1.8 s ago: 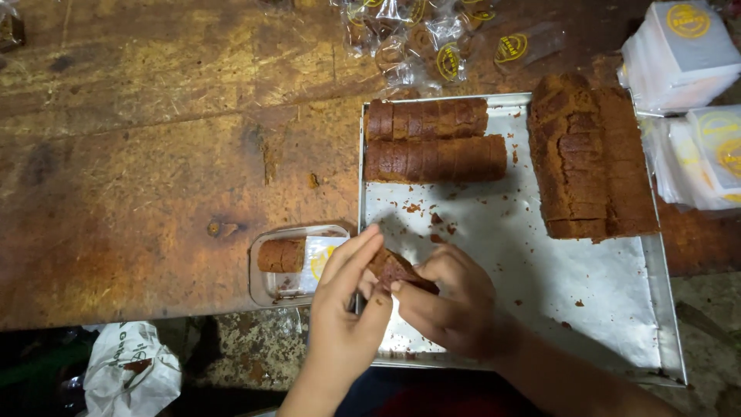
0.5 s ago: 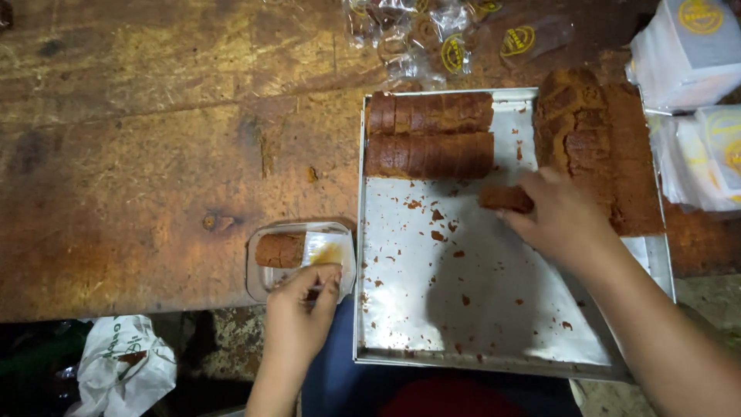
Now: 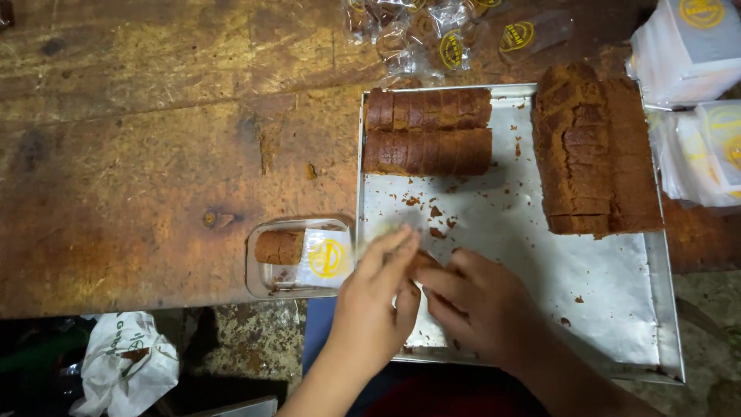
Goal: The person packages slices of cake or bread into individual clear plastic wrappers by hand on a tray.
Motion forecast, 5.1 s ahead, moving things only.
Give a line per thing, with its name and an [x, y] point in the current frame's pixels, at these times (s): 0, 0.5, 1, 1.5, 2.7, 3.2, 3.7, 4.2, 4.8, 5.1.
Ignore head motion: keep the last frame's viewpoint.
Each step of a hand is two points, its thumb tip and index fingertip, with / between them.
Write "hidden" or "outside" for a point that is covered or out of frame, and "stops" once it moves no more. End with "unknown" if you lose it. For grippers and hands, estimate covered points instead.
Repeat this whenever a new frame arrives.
brown cake slice: [424, 264] [421, 249] hidden hidden hidden hidden hidden hidden hidden hidden
brown cake slice: [484, 151] [484, 151] [480, 149] [436, 230] [428, 270] hidden hidden hidden hidden hidden
brown cake slice: [468, 152] [468, 152] [468, 152] [468, 152] [468, 152] [467, 151] [470, 207] [383, 275] [422, 243] hidden
clear wrapper with yellow logo: [380, 241] [418, 247] hidden hidden hidden hidden hidden hidden hidden hidden
clear wrapper with yellow logo: [326, 258] [326, 258] [327, 256] [350, 252] [420, 270] hidden hidden hidden hidden hidden
clear wrapper with yellow logo: hidden hidden hidden [324, 259] [324, 259] [323, 256] [327, 255] [360, 242] [409, 244] hidden
left hand: [403, 288]/[415, 238] [441, 332]/[465, 305] [334, 301]/[345, 276] [349, 284]/[377, 253] [425, 329]/[444, 295] [344, 281]/[340, 283] [339, 281]/[343, 284] [361, 292]/[375, 247] [427, 332]/[454, 305] [338, 278]/[345, 263]
right hand: [431, 299]/[423, 285] [438, 266]/[428, 232] [474, 155]/[507, 109] [447, 251]/[460, 214] [430, 254]/[419, 224] [460, 157]/[483, 142] [479, 223]/[481, 188] [404, 305]/[398, 284] [418, 259]/[425, 220] [456, 201]/[473, 125]

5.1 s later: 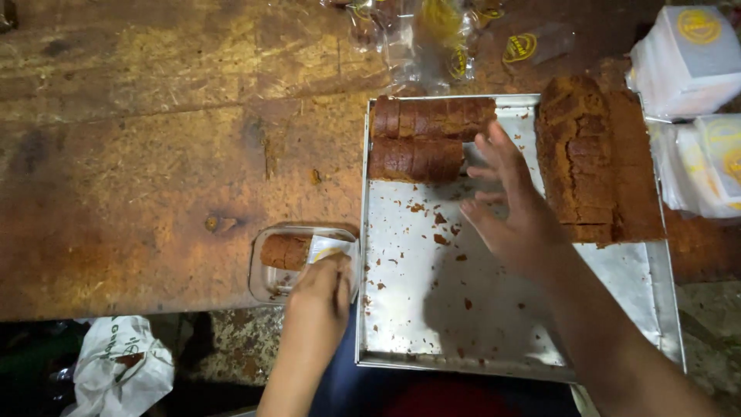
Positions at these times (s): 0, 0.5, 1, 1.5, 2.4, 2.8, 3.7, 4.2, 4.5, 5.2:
brown cake slice: [454, 160] [471, 165] [399, 260] [402, 248] hidden hidden hidden hidden hidden hidden
brown cake slice: [437, 160] [437, 160] [437, 160] [437, 160] [439, 177] [417, 249] [436, 141] hidden hidden hidden
brown cake slice: [421, 160] [421, 160] [421, 160] [421, 160] [421, 160] [421, 160] [424, 176] [426, 184] [398, 225] [416, 238]
clear wrapper with yellow logo: [331, 254] [333, 265] [345, 227] [388, 230] hidden hidden hidden hidden hidden hidden
clear wrapper with yellow logo: hidden hidden [326, 270] [326, 270] [331, 266] [360, 246] [432, 142] hidden hidden hidden
clear wrapper with yellow logo: hidden hidden hidden hidden hidden [322, 263] [319, 249] [335, 268] [357, 238] [413, 228]
left hand: [344, 281]/[351, 266] [323, 287]/[332, 277] [387, 282]/[399, 229] [396, 301]/[422, 250] [330, 285]/[338, 278] [365, 287]/[388, 249] [352, 281]/[361, 256] [325, 285]/[330, 268] [363, 262]/[378, 237] [409, 303]/[424, 269]
right hand: [464, 206]/[484, 131] [501, 160]/[489, 150] [419, 300]/[403, 273] [422, 280]/[425, 246] [454, 184]/[450, 163] [423, 272]/[438, 231] [463, 181]/[462, 139] [434, 193]/[439, 179] [412, 253]/[422, 208] [418, 271]/[425, 257]

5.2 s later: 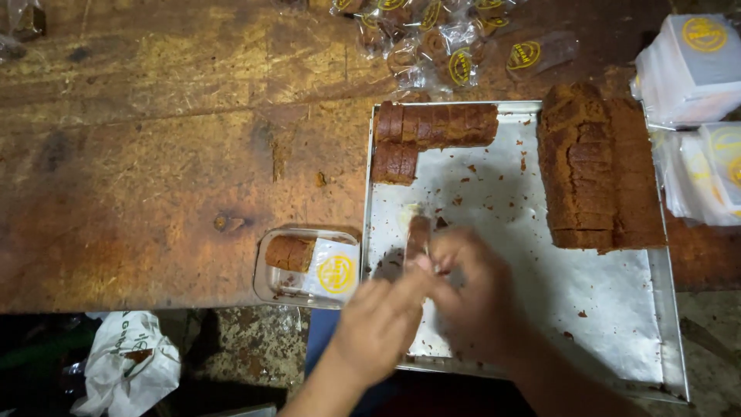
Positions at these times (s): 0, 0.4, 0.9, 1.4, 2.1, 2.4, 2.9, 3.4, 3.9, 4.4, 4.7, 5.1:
brown cake slice: [409, 163] [409, 163] [418, 170] [449, 183] [394, 268] [410, 245] hidden hidden hidden hidden hidden hidden
brown cake slice: [395, 162] [395, 162] [395, 162] [395, 162] [395, 162] [395, 162] [395, 162] [417, 200] [406, 275] [415, 264] hidden hidden
brown cake slice: [380, 162] [380, 162] [380, 162] [380, 162] [380, 162] [380, 162] [380, 162] [380, 162] [380, 162] [380, 162] [380, 162] [388, 183]
clear wrapper with yellow logo: [335, 271] [335, 263] [333, 268] [368, 255] [389, 226] [398, 240] hidden hidden hidden hidden hidden hidden
clear wrapper with yellow logo: hidden hidden hidden [326, 270] [326, 270] [326, 270] [336, 262] [329, 263] [385, 225] [405, 264] hidden hidden
left hand: [409, 303]/[425, 270] [348, 291]/[348, 283] [350, 303]/[357, 298] [372, 296]/[380, 291] [385, 287]/[387, 241] [421, 316]/[448, 294] [340, 306]/[358, 291] [344, 291]/[350, 281] [381, 281]/[391, 240] [406, 327]/[430, 305] [354, 293]/[356, 286] [331, 280]/[333, 278]
right hand: [420, 272]/[426, 259] [458, 167]/[454, 129] [434, 186]/[436, 182] [463, 178]/[443, 171] [416, 312]/[398, 285] [440, 285]/[444, 258] [461, 160]/[458, 139] [420, 217]/[419, 197] [413, 300]/[396, 270] [431, 254]/[413, 225] [474, 142]/[482, 108] [399, 189]/[396, 183]

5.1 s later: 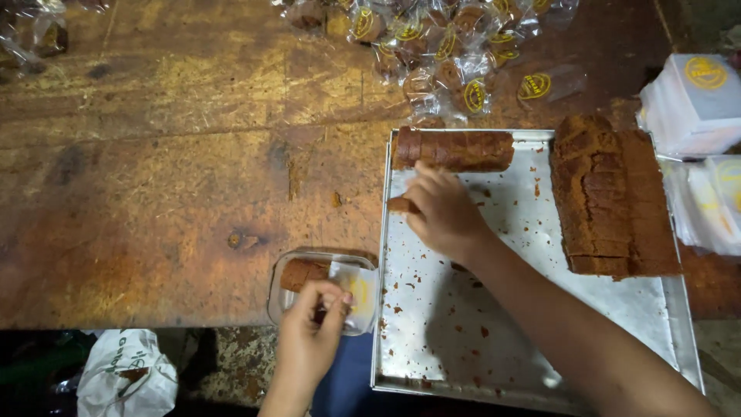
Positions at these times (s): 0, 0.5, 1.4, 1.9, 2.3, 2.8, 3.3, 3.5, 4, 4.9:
brown cake slice: [402, 205] [407, 293] hidden hidden hidden hidden hidden hidden hidden hidden
long row of cake slices: [475, 151] [475, 151] [475, 151] [463, 181] [456, 305] stops
short row of cake slices: [415, 147] [415, 147] [415, 147] [415, 147] [413, 144] [456, 234] [471, 263] [472, 264] [482, 256] [505, 238]
brown cake slice: hidden hidden hidden hidden hidden [444, 233] [453, 260] [455, 264] [475, 257] [466, 291]
clear wrapper with yellow logo: [355, 291] [361, 242] hidden hidden hidden hidden hidden hidden hidden hidden
clear wrapper with yellow logo: hidden hidden [353, 288] [357, 266] [350, 267] [351, 277] [361, 312] [362, 314] [398, 297] [462, 286]
left hand: [346, 302]/[348, 300] [384, 295]/[389, 253] [351, 308]/[350, 270] [365, 278]/[366, 256] [361, 293]/[365, 297] [345, 292]/[357, 308] [351, 307]/[364, 322] [352, 307]/[365, 322] [382, 313]/[387, 308] [454, 351]/[487, 315]
right hand: [412, 211]/[409, 205] [409, 313]/[396, 286] [489, 154]/[539, 71] [448, 221]/[450, 182] [421, 171]/[410, 119] [457, 256]/[461, 224] [473, 279]/[467, 249] [466, 284]/[462, 259] [480, 277]/[477, 235] [469, 305]/[462, 270]

